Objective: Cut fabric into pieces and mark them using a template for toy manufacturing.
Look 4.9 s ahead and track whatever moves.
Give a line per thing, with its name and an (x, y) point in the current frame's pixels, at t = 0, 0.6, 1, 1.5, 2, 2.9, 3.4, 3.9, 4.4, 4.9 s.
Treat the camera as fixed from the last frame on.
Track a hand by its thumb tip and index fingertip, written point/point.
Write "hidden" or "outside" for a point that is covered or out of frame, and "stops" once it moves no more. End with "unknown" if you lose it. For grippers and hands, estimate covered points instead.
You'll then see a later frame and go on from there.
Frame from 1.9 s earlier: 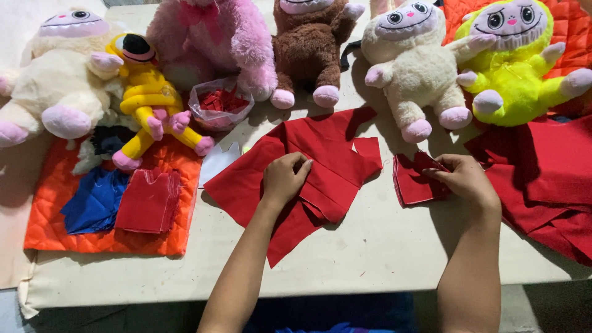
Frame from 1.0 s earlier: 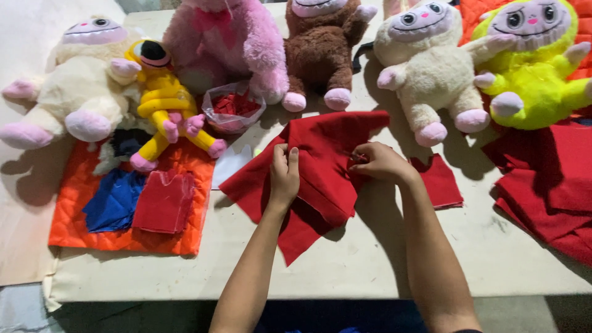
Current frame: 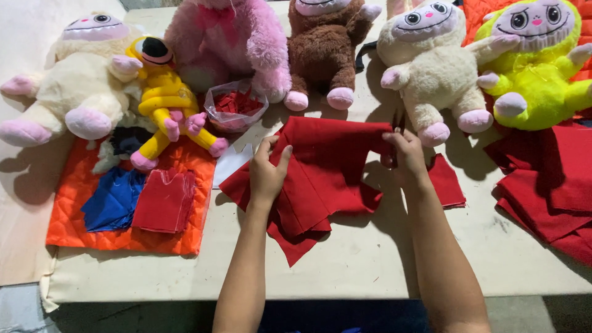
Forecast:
large red fabric piece: (313, 176) (300, 181) (313, 177) (327, 201) (338, 226) (328, 204) (326, 201) (324, 207) (329, 200) (332, 198)
thread snips: (397, 134) (335, 188) (384, 140) (376, 150) (380, 159) (376, 149) (406, 140) (386, 159) (382, 151) (398, 144)
left hand: (289, 146)/(283, 140) (265, 144)/(258, 133) (309, 159)/(306, 143) (340, 244)/(324, 253) (342, 179)/(342, 158) (299, 158)/(285, 173) (289, 173)/(281, 176) (278, 173)/(271, 160) (292, 167)/(289, 156) (318, 244)/(322, 202)
right hand: (384, 136)/(388, 139) (336, 199)/(336, 197) (361, 145)/(368, 144) (359, 153)/(374, 138) (357, 169)/(349, 166) (351, 175)/(363, 172) (379, 156)/(383, 162) (374, 183)/(389, 181) (366, 164)/(369, 164) (383, 163)/(381, 159)

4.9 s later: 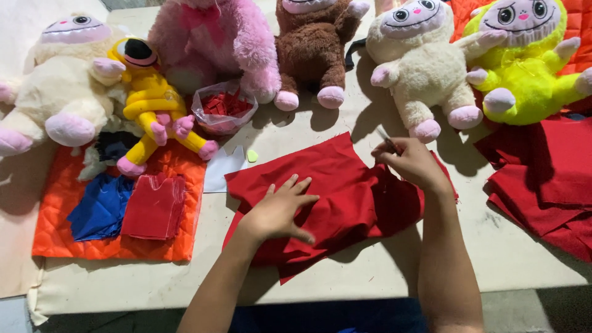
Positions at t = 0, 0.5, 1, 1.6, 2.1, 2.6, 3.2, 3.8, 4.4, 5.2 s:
large red fabric piece: (324, 199) (321, 202) (311, 205) stops
thread snips: (388, 142) (399, 159) (351, 152) (364, 140) (360, 138) (373, 114) (372, 121) stops
white paper template: (223, 169) (223, 169) (223, 169) (214, 173) (216, 166) (237, 136) (341, 174) (330, 168) (339, 172) (340, 164)
yellow tailor's chalk: (252, 155) (252, 155) (252, 155) (252, 155) (252, 155) (248, 134) (323, 152) (322, 161) (344, 152) (374, 126)
left hand: (313, 245)/(315, 202) (361, 215)/(342, 161) (354, 223)/(330, 162) (255, 152)/(245, 149) (255, 156)/(236, 152) (245, 143)/(239, 140) (322, 161)/(319, 158) (323, 165)/(318, 165) (341, 179)/(339, 160) (356, 182)/(348, 163)
right hand: (374, 161)/(372, 157) (381, 174)/(395, 174) (354, 160)/(340, 143) (360, 142)/(360, 133) (355, 143)/(356, 135) (362, 139)/(373, 117) (364, 139)/(365, 135) (333, 191)/(334, 164) (349, 152)/(344, 145) (376, 127)/(378, 121)

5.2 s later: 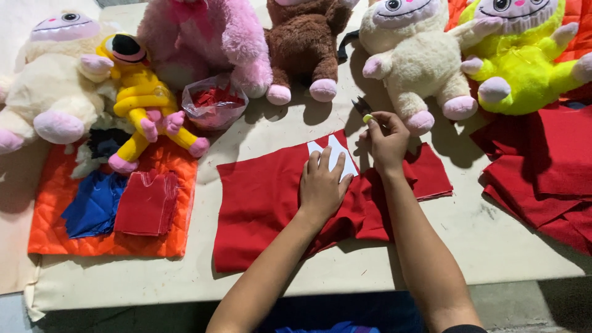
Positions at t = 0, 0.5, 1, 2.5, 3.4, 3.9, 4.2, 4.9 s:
yellow tailor's chalk: (367, 118) (361, 122) (356, 124) (361, 123) (355, 128) stops
left hand: (351, 176)/(343, 156) (348, 174)/(341, 155) (349, 178)/(343, 155) (339, 174)/(341, 151) (344, 170)/(342, 152) (346, 170)/(342, 151) (346, 170)/(342, 151) (344, 165)/(341, 147)
right hand: (371, 119)/(373, 114) (363, 125)/(364, 117) (359, 129)/(357, 121) (361, 125)/(360, 120) (358, 131)/(358, 126) stops

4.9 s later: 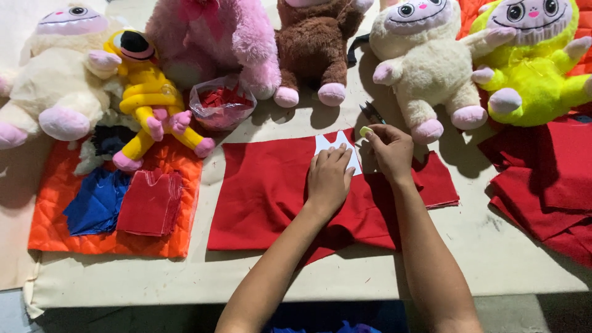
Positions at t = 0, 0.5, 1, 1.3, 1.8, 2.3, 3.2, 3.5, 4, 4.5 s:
yellow tailor's chalk: (364, 131) (363, 133) (356, 139) (357, 140) (354, 137) (347, 128) (342, 134) hidden hidden hidden
left hand: (353, 168)/(351, 149) (354, 167)/(353, 149) (353, 166)/(354, 149) (353, 166)/(354, 149) (350, 172)/(354, 155) (344, 179)/(349, 162) (346, 177)/(347, 164) (343, 180)/(339, 180) (354, 174)/(348, 158) (355, 169)/(352, 151)
right hand: (369, 133)/(369, 126) (366, 134)/(367, 128) (360, 141)/(359, 135) (360, 141)/(359, 138) (354, 140)/(356, 136) (348, 131)/(350, 128) (347, 130)/(339, 123) (343, 127)/(338, 130) (341, 128)/(340, 136) (341, 133)/(339, 142)

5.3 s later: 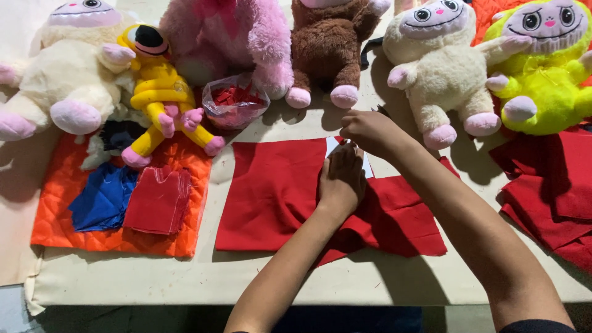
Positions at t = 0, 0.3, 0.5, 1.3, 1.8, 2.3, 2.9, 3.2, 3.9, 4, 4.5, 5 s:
yellow tailor's chalk: hidden hidden (343, 145) (345, 117) (385, 150) (377, 173) (375, 173) (371, 175) (347, 179) (345, 179) (379, 161) (387, 168)
left hand: (363, 170)/(360, 150) (363, 171)/(358, 161) (362, 171)/(357, 163) (355, 184)/(351, 164) (361, 168)/(366, 149) (355, 172)/(361, 156) (354, 167)/(361, 157) (368, 152)/(359, 149) (339, 171)/(359, 158) (340, 170)/(359, 156) (355, 168)/(361, 150) (367, 171)/(363, 157)
right hand: (353, 134)/(354, 141) (352, 136)/(354, 145) (352, 141)/(350, 145) (348, 123)/(347, 118) (391, 153)/(389, 148) (386, 172)/(382, 170) (381, 173)/(383, 176) (376, 174)/(380, 177) (351, 178)/(350, 183) (348, 180)/(348, 184) (384, 166)/(378, 164) (391, 171)/(391, 166)

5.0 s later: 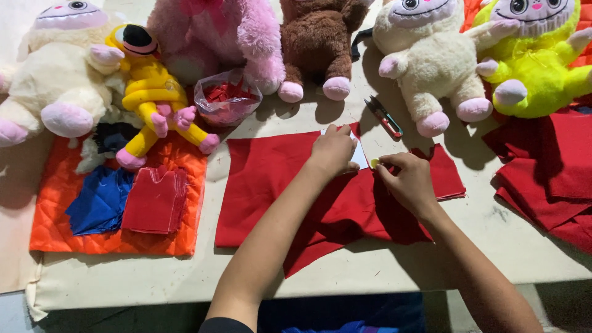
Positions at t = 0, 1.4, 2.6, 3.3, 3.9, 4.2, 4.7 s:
yellow tailor's chalk: (375, 163) (364, 131) (364, 125) (363, 155) (375, 141) (365, 138) hidden
left hand: (356, 166)/(351, 153) (354, 165)/(353, 142) (359, 165)/(354, 144) (344, 152)/(340, 151) (354, 159)/(351, 144) (361, 161)/(351, 142) (359, 164)/(350, 153)
right hand: (379, 165)/(379, 161) (368, 134)/(367, 126) (367, 129)/(368, 123) (370, 154)/(364, 151) (381, 141)/(375, 139) (372, 138)/(367, 133) (331, 140)/(327, 140)

